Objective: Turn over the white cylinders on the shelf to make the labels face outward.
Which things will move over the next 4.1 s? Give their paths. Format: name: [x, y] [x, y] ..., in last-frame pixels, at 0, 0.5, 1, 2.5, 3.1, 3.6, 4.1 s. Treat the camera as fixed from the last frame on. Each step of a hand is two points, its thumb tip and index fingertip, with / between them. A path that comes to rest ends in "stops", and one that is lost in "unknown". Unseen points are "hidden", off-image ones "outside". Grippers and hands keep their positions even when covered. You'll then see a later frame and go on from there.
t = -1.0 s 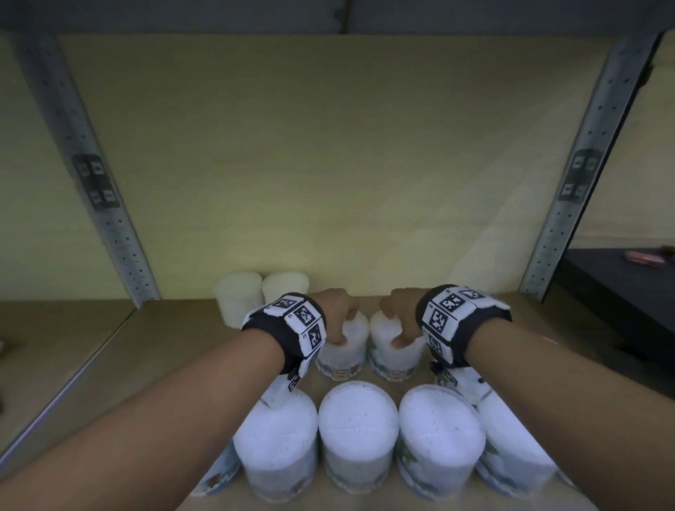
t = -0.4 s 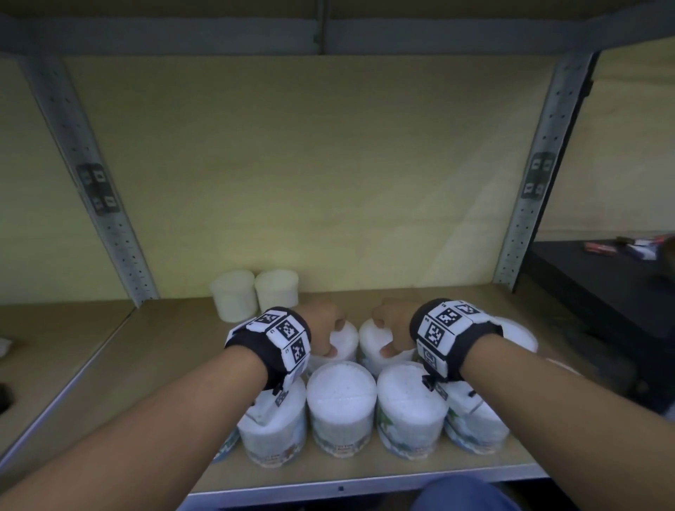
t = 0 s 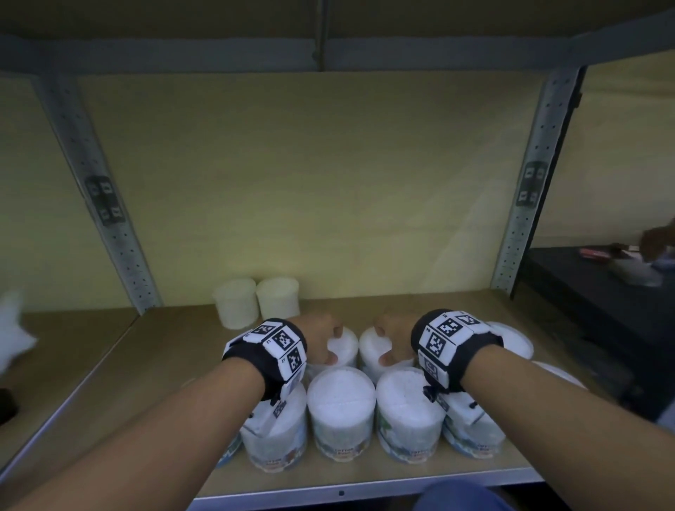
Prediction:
left hand: [334, 357]/[337, 332] [322, 334]/[318, 307] [242, 308]/[238, 288] [232, 293]/[229, 283] stops
right hand: [379, 358]/[384, 332] [364, 338]/[375, 324] [313, 297]/[314, 287] [280, 281]/[275, 274] [281, 290]/[276, 280] unknown

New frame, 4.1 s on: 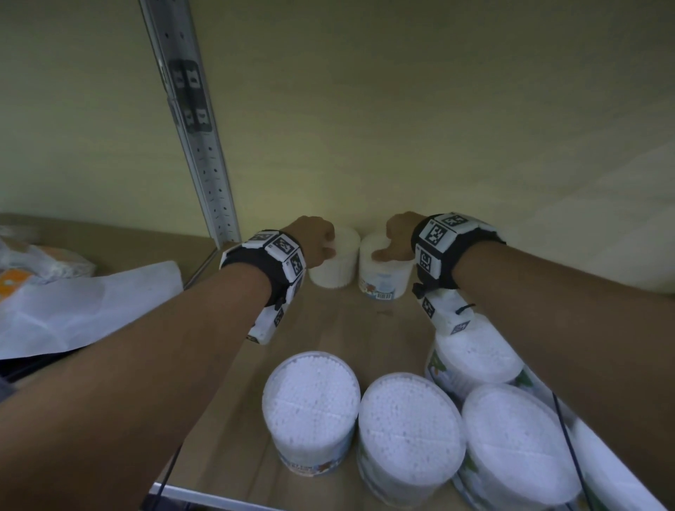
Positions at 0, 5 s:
white cylindrical tub with label: [335, 259] [337, 323]
white cylindrical tub with label: [385, 268] [393, 326]
left hand: [334, 247]/[329, 231] [347, 307]/[343, 279]
right hand: [373, 251]/[390, 239] [386, 330]/[382, 294]

